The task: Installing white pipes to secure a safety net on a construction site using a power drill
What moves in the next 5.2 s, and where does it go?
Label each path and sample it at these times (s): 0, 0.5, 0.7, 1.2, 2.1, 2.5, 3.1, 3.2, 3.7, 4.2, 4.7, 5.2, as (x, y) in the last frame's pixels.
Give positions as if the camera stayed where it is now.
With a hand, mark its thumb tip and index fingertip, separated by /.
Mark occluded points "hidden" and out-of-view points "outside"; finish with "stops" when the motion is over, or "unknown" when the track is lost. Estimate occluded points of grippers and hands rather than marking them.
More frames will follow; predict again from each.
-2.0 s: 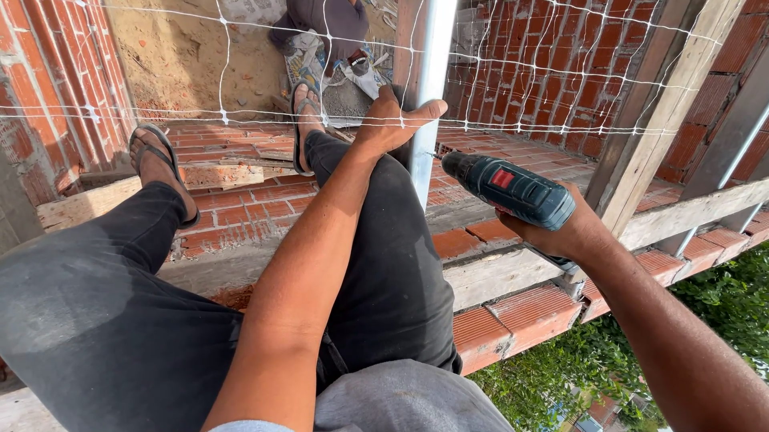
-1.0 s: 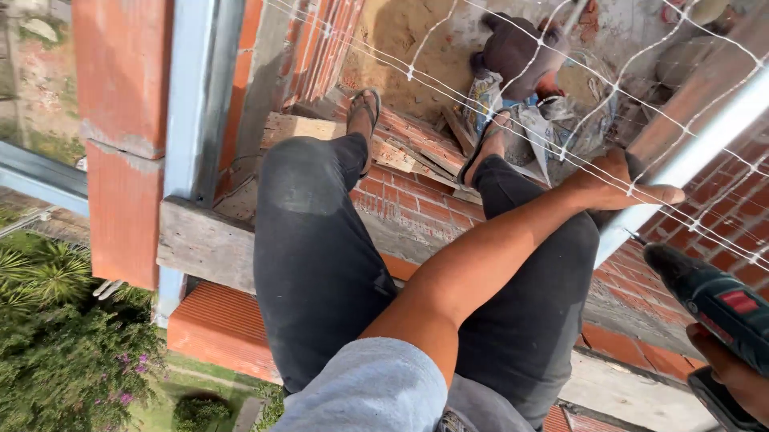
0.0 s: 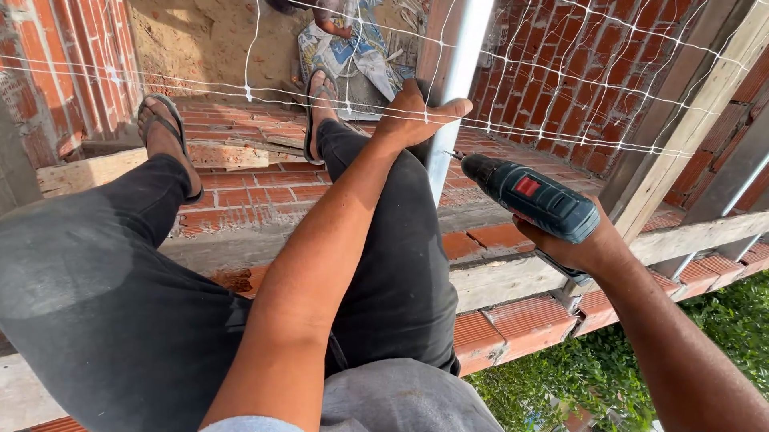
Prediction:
teal cordless drill: (532, 200) (533, 198) (533, 199) (533, 199) (533, 202) (536, 204) (529, 193) (529, 206) (522, 190) (524, 180) stops
left hand: (466, 106)/(415, 92) (464, 108)/(423, 93) (461, 108)/(422, 91) (461, 109)/(415, 87) (460, 115)/(420, 88) (462, 112)/(417, 84) (465, 105)/(417, 81) (466, 108)/(415, 81) (464, 114)/(411, 88) (422, 134)/(399, 131) (395, 159)/(382, 148) (378, 150)/(367, 141)
right hand: (515, 226)/(517, 200) (516, 228)/(521, 208) (516, 228)/(524, 210) (519, 229)/(530, 218) (522, 229)/(539, 228) (527, 231)/(547, 232) (527, 232)/(548, 226) (525, 225)/(540, 215) (520, 220)/(536, 209) (513, 219)/(534, 201) (511, 221)/(531, 203) (512, 215)/(533, 195)

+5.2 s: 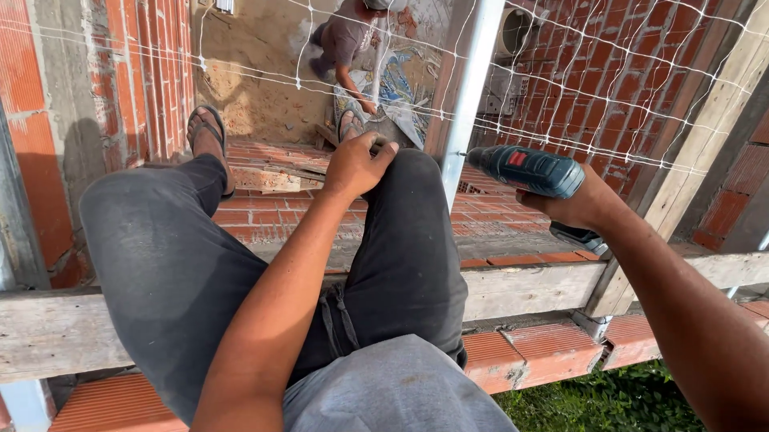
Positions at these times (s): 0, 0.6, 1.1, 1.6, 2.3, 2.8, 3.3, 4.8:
teal cordless drill: (530, 174) (520, 175) (523, 174) (524, 171) (529, 172) (625, 241) (605, 321) (570, 306)
white safety net: (457, 62) (457, 62) (457, 62) (457, 62) (457, 62) (457, 62) (491, 81) (473, 75)
left hand: (397, 140)/(388, 136) (372, 152)/(364, 142) (364, 151)/(359, 142) (367, 147)/(362, 140) (412, 154)/(404, 150) (495, 154)/(494, 163) (492, 158)/(498, 166) (455, 144)/(456, 152)
right hand: (517, 204)/(537, 188) (522, 212)/(528, 168) (527, 202)/(542, 182) (518, 203)/(534, 183) (519, 204)/(539, 200) (590, 252)/(606, 270) (577, 324)/(578, 321) (543, 317)/(544, 317)

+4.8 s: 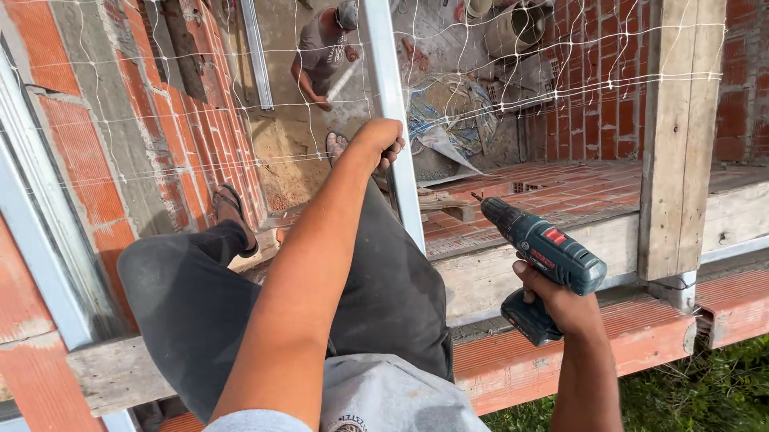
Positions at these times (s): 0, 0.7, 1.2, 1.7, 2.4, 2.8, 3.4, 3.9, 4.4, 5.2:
teal cordless drill: (544, 252) (542, 242) (540, 244) (540, 247) (542, 248) (539, 250) (520, 240) (468, 164) (451, 154) (444, 144)
white safety net: (384, 70) (375, 73) (379, 76) (381, 67) (376, 76) (379, 78) (387, 82) (396, 82) (412, 72) (422, 70)
left hand: (401, 134)/(405, 141) (387, 143)/(388, 142) (388, 142)/(395, 140) (402, 124)/(398, 125) (389, 146)/(391, 149) (406, 151)/(408, 152) (419, 135)/(421, 138) (426, 145)/(427, 133) (438, 139)/(444, 129) (441, 131)/(448, 123)
right hand: (518, 271)/(521, 271) (516, 264)/(520, 269) (517, 263)/(519, 270) (518, 266)/(520, 271) (519, 261)/(528, 272) (517, 264)/(523, 268) (498, 256)/(509, 261) (457, 188)/(467, 186) (441, 179)/(460, 188) (428, 171)/(455, 168)

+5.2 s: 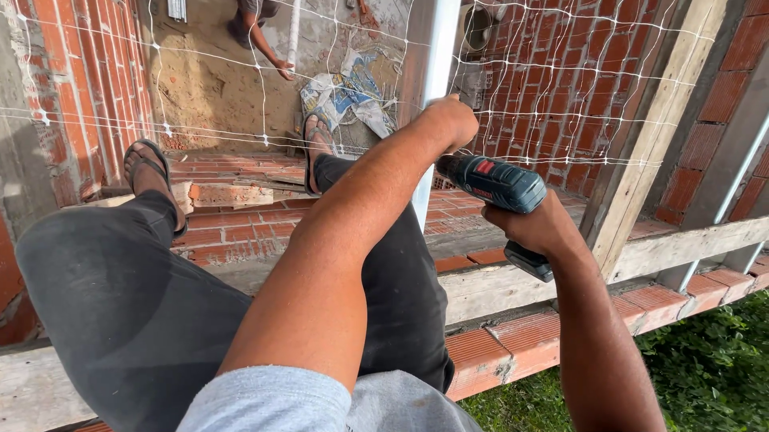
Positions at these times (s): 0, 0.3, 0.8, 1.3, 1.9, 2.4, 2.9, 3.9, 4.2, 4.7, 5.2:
white safety net: (439, 74) (440, 74) (437, 75) (438, 74) (439, 80) (445, 79) (440, 83) (439, 82) (441, 82) (444, 81) (382, 24)
left hand: (446, 146)/(454, 140) (446, 147)/(455, 138) (448, 147)/(457, 138) (447, 149)/(458, 139) (453, 148)/(461, 139) (455, 146)/(464, 137) (456, 143)/(464, 136) (452, 149)/(462, 136) (451, 147)/(460, 136) (451, 148)/(456, 136) (478, 137)/(479, 132)
right hand: (476, 211)/(495, 211) (479, 211)/(498, 209) (480, 210)/(497, 205) (472, 208)/(486, 191) (485, 207)/(497, 189) (482, 206)/(497, 189) (480, 205)/(486, 184) (483, 210)/(489, 188) (483, 207)/(485, 182) (484, 211)/(492, 187) (486, 207)/(492, 185)

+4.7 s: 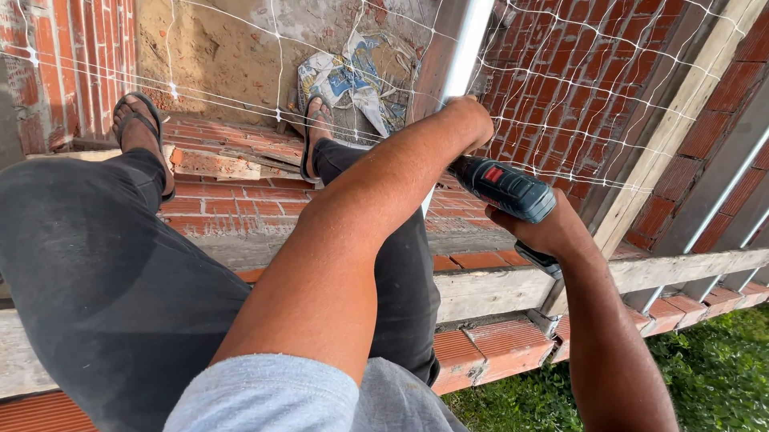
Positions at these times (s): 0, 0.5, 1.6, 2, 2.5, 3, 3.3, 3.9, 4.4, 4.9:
teal cordless drill: (505, 191) (504, 189) (543, 167) (574, 231) (572, 327) (521, 291) (520, 298) stops
white safety net: (463, 82) (408, 11) stops
left hand: (459, 151)/(465, 139) (491, 145)/(493, 139) outside outside unknown
right hand: (491, 221)/(501, 198) (493, 218)/(502, 196) (529, 201)/(542, 189) (548, 249)/(552, 224) (558, 321)/(556, 324) (505, 286)/(537, 307) (427, 350)/(426, 345) (410, 339)/(411, 330) (408, 320)/(412, 310) (423, 361)/(421, 353)

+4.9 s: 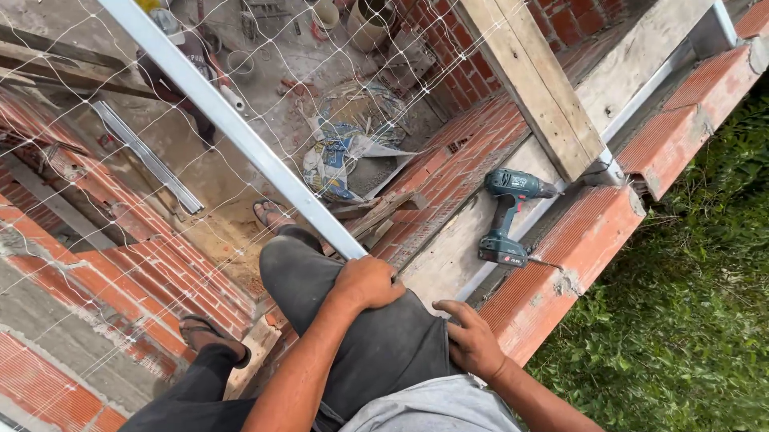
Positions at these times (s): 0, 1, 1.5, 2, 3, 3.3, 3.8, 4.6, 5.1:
teal cordless drill: (509, 203) (509, 203) (524, 197) (404, 271) (197, 422) outside outside outside outside
white safety net: (210, 138) (210, 138) (210, 138) (210, 138) (210, 138) (210, 138) (210, 138) outside outside
left hand: (400, 284)/(384, 287) (414, 284)/(417, 275) (374, 271)/(371, 265) (206, 330)/(215, 311) outside outside outside outside/(20, 388) (5, 431)/(20, 412)
right hand: (447, 334)/(440, 330) (454, 249)/(452, 245) (501, 211)/(542, 201) (391, 303)/(399, 299) outside outside outside outside outside

